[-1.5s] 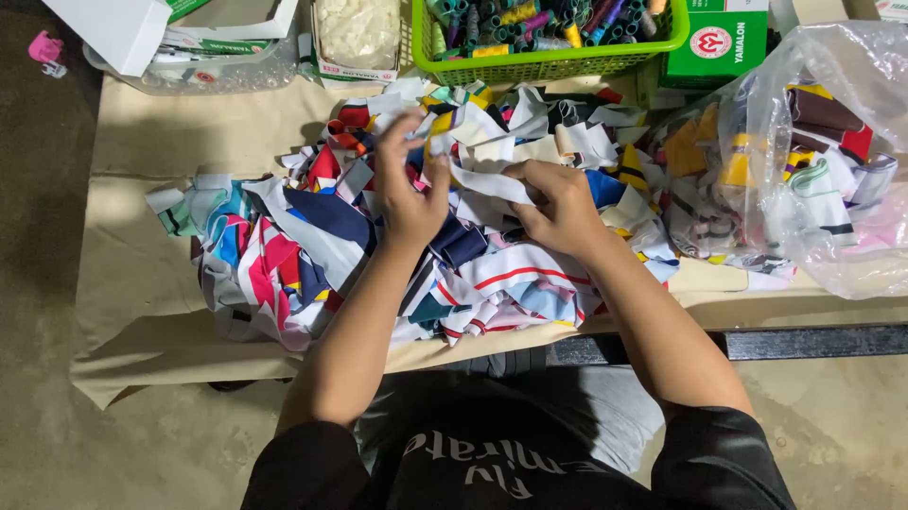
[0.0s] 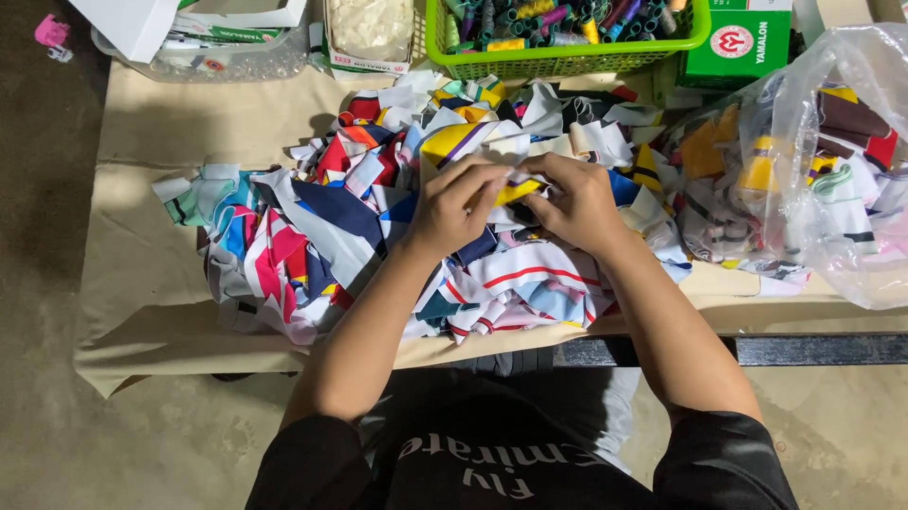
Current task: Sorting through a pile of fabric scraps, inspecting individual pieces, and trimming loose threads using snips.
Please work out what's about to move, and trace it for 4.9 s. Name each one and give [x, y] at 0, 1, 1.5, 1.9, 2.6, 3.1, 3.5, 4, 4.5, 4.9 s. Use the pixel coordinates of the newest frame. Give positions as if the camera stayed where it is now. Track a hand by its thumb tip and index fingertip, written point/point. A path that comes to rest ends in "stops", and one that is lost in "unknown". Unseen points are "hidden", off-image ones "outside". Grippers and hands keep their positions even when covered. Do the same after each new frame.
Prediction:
white fabric strip with yellow and purple stripes: [504, 178] [495, 171] [513, 151] [501, 151] [513, 166] [487, 182] [503, 172] [499, 167] [517, 161] [532, 174]
left hand: [499, 179]/[515, 173] [471, 159]/[488, 155] [431, 169]/[437, 99] [413, 135]/[424, 134] [464, 161]/[467, 171] [498, 171]/[507, 165] [482, 167]/[493, 127] [479, 170]/[472, 174] [499, 190]/[497, 190] [491, 170]/[489, 176]
right hand: [525, 193]/[522, 167] [537, 172]/[516, 142] [587, 139]/[575, 128] [579, 150]/[570, 137] [591, 127]/[581, 132] [495, 198]/[501, 187] [534, 182]/[528, 166] [536, 172]/[534, 161] [582, 130]/[566, 132] [629, 112]/[606, 107]

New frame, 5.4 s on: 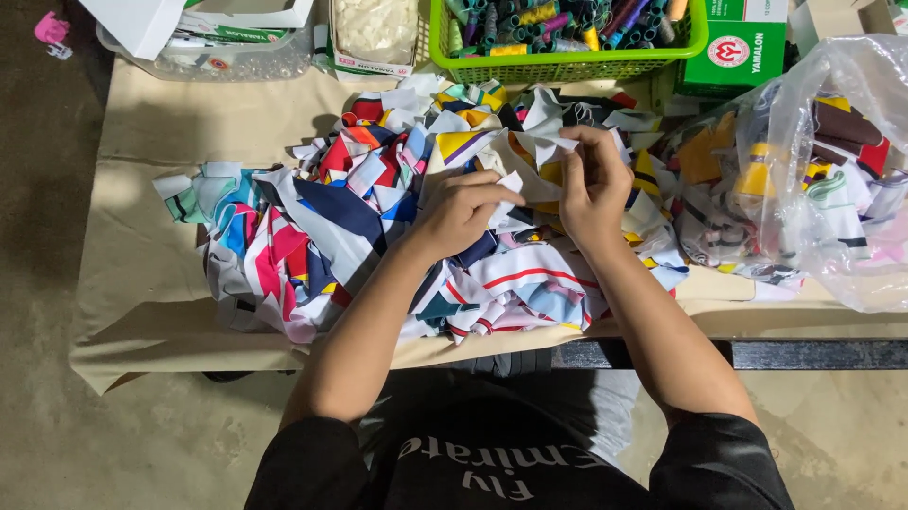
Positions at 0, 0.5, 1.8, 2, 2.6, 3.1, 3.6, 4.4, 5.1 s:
white fabric strip with yellow and purple stripes: [522, 167] [527, 173] [501, 183] [499, 179] [509, 184] [501, 186] [495, 168] [490, 128] [548, 201]
left hand: [490, 191]/[517, 203] [489, 177]/[516, 162] [506, 178]/[499, 177] [493, 164]/[491, 162] [500, 181]/[492, 177] [500, 178]/[500, 139] [464, 143]/[475, 138] [321, 70]/[331, 59] [488, 265]/[501, 229]
right hand: [570, 148]/[561, 137] [575, 129]/[572, 122] [499, 202]/[494, 186] [508, 179]/[506, 175] [526, 162]/[520, 163] [509, 182]/[515, 153] [511, 186]/[527, 164] [598, 150]/[608, 132] [592, 149]/[594, 111]

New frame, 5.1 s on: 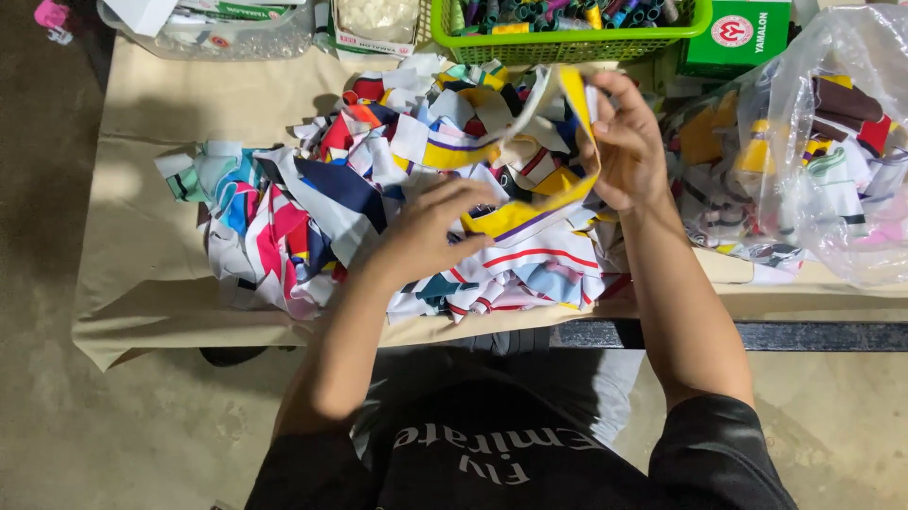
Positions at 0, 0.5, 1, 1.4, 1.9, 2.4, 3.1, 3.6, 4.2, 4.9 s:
white fabric strip with yellow and purple stripes: [546, 177] [565, 120] [528, 179] [542, 215] [547, 236] [523, 206] [539, 224] [538, 228] [533, 218] [519, 158]
left hand: [486, 241]/[499, 205] [407, 146]/[427, 159] [499, 198]/[542, 216] [483, 180]/[499, 172] [363, 132]/[399, 121] [315, 177]/[340, 166] [518, 238]/[556, 262] [357, 131]/[389, 115] [478, 107]/[501, 93] [499, 157]/[505, 143]
right hand: [591, 123]/[593, 84] [634, 92]/[651, 48] [533, 175]/[516, 119] [580, 234]/[567, 169] [719, 217]/[729, 166] [668, 150]/[676, 133] [610, 208]/[610, 173] [682, 231]/[694, 200] [615, 181]/[593, 159] [536, 105]/[530, 35]

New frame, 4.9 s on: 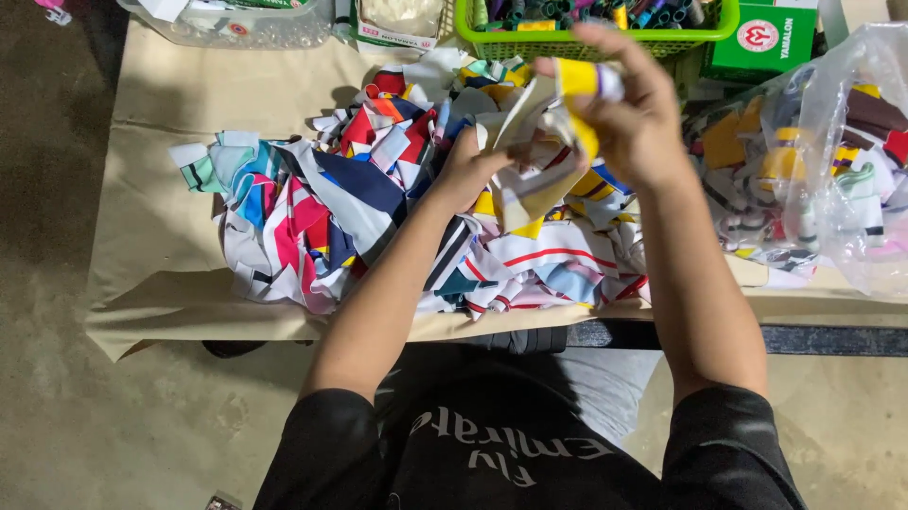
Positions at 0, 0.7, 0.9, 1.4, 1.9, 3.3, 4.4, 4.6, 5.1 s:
white fabric strip with yellow and purple stripes: [550, 156] [521, 166] [522, 172] [536, 141] [530, 150] [512, 158] [484, 144] [452, 140] [411, 126]
left hand: [526, 154]/[532, 140] [505, 144]/[512, 111] [524, 137]/[520, 122] [493, 142]/[499, 156] [500, 131]/[512, 127] [506, 119]/[492, 95] [415, 74]/[417, 72] [329, 23]/[320, 90] outside/[193, 33]
right hand: [575, 103]/[576, 32] [512, 148]/[521, 124] [526, 165]/[525, 168] [544, 106]/[522, 100] [536, 119]/[521, 125] [510, 126]/[515, 112] [494, 168]/[499, 170] [521, 208]/[505, 200] [595, 219]/[578, 224]

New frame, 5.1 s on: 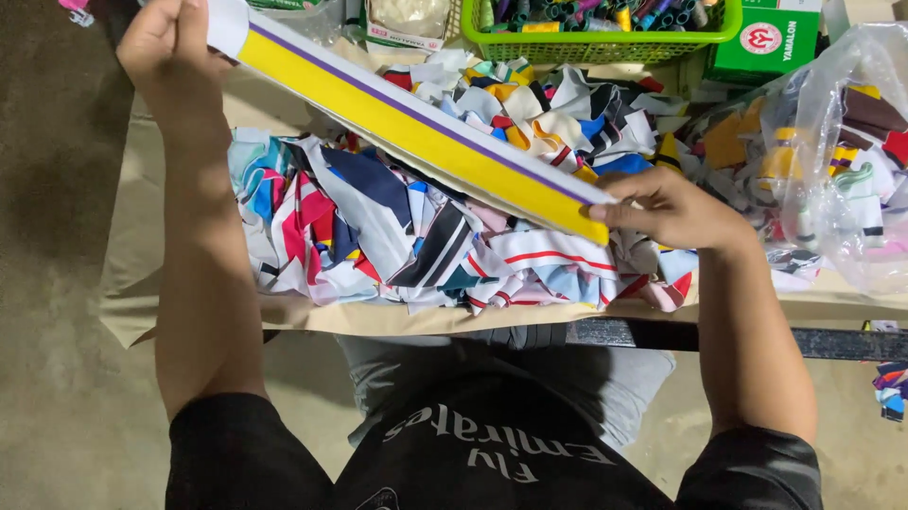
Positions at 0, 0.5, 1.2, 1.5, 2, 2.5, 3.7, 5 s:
white fabric strip with yellow and purple stripes: [418, 127] [477, 157] [510, 172] [530, 163] [537, 171] [549, 170] [532, 178] [497, 201]
left hand: outside/[215, 39] [293, 116]/[293, 115] [333, 170]/[333, 161] [346, 179]/[344, 168] [369, 205]/[367, 192] [406, 206]/[381, 206] [388, 226]/[383, 216] [486, 194]/[496, 185]
right hand: [596, 219]/[580, 224] [633, 173]/[647, 159] [678, 140]/[679, 157] [706, 117]/[715, 121] [701, 113]/[703, 115] [694, 117]/[697, 117] [676, 94]/[679, 96] [499, 208]/[480, 191]

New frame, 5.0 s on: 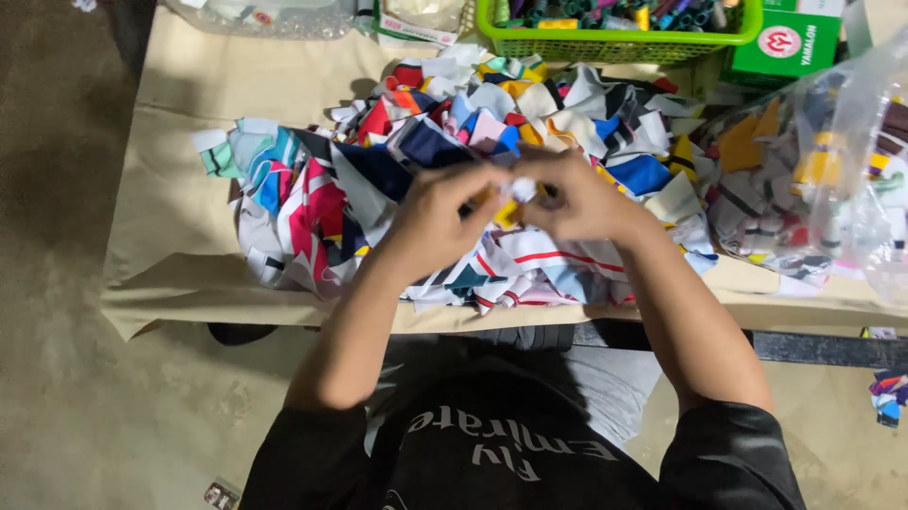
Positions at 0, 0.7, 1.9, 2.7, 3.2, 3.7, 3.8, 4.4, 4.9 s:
white fabric strip with yellow and purple stripes: [514, 201] [525, 173] [566, 170] [528, 165] [537, 164] [540, 168] [544, 169] [540, 160] [548, 163]
left hand: [503, 194]/[514, 185] [486, 151]/[496, 150] [504, 170]/[510, 144] [529, 161]/[542, 148] [546, 166]/[553, 144] [546, 172]/[533, 161] [541, 172]/[535, 163] [542, 159]/[553, 136] [540, 169]/[540, 154]
right hand: [515, 208]/[497, 190] [546, 194]/[546, 177] [633, 155]/[632, 150] [543, 175]/[523, 118] [562, 165]/[562, 159] [576, 154]/[566, 152] [578, 149]/[564, 146] [584, 145]/[571, 140] [583, 143]/[581, 129]

